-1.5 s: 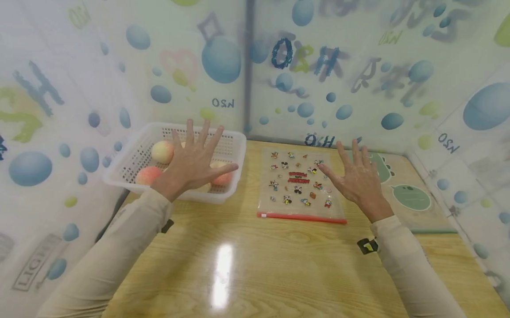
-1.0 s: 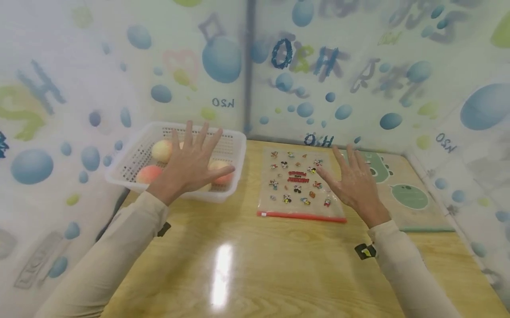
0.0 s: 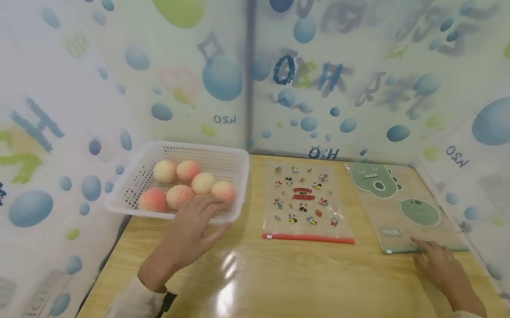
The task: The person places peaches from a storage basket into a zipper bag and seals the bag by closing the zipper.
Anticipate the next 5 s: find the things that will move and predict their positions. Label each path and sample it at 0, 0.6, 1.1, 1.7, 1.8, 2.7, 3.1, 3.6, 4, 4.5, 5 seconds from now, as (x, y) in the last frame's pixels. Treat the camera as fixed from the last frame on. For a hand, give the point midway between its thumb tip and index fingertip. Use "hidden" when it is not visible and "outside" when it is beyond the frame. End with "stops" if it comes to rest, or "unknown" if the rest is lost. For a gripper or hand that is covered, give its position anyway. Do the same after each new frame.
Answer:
clear zipper bag with green dinosaur print: (399, 204) (396, 201) (394, 208) (384, 215) (381, 216) (371, 229) (364, 235) (356, 242) (351, 244) (347, 247) (339, 251)
left hand: (223, 215) (235, 223) (248, 240) (262, 257) (262, 257) (285, 270) (295, 268) (297, 263) (294, 262) (290, 258) (287, 249)
right hand: (408, 249) (404, 244) (396, 249) (367, 249) (365, 249) (339, 259) (325, 263) (313, 267) (308, 267) (299, 263) (298, 255)

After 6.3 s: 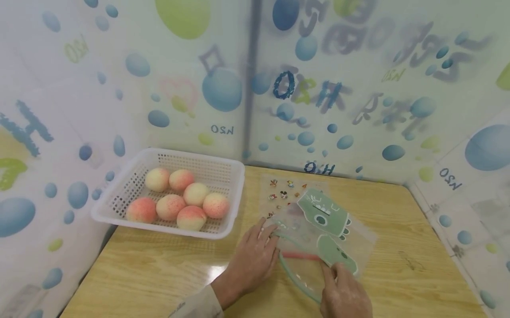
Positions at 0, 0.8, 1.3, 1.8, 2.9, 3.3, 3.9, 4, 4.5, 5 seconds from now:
clear zipper bag with green dinosaur print: (325, 239) (328, 237) (321, 230) (322, 234) (338, 256) (337, 264) (338, 266) (339, 262) (343, 259) (343, 257)
left hand: (274, 245) (272, 244) (269, 237) (267, 235) (273, 243) (278, 240) (279, 236) (278, 236) (274, 238) (261, 226)
right hand: (321, 274) (330, 267) (336, 268) unknown

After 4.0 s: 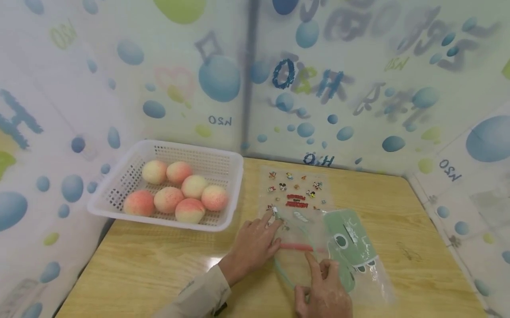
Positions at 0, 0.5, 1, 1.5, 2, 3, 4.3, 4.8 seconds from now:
clear zipper bag with green dinosaur print: (338, 255) (342, 252) (342, 250) stops
left hand: (278, 229) (274, 231) (260, 219) (240, 204) (226, 193) (183, 173) (156, 172) (153, 175)

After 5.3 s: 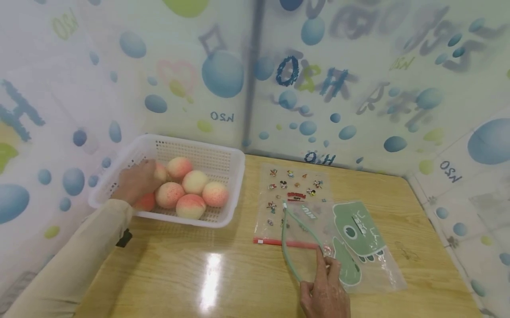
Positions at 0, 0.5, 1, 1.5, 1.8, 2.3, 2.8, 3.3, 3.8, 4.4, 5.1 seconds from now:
pale yellow peach with pink blush: (157, 171) (157, 171) (166, 171) (182, 170) (191, 173) (214, 183) (232, 193) (260, 223) (288, 240) (311, 248) (306, 251)

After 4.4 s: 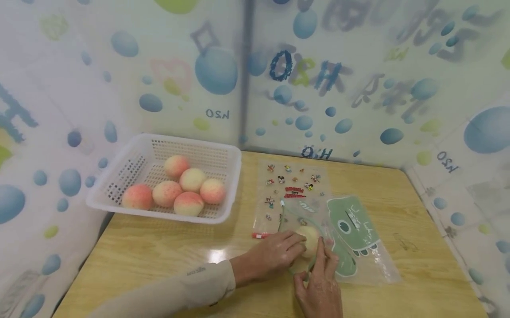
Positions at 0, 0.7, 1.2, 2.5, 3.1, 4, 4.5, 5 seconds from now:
left hand: (296, 250) (286, 246) (283, 239) (256, 209) (219, 180) (183, 168) (178, 167) (179, 164)

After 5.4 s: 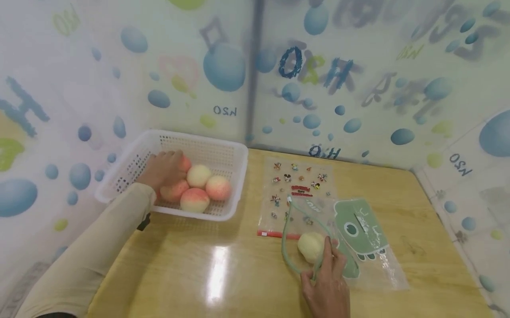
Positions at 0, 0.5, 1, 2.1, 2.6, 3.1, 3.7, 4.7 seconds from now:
pink-red and yellow peach: (180, 165) (181, 161) (185, 159) (204, 171) (210, 174) (231, 184) (262, 206) (296, 244)
left hand: (181, 166) (182, 162) (187, 158) (202, 171) (209, 177) (227, 186) (258, 207) (292, 245)

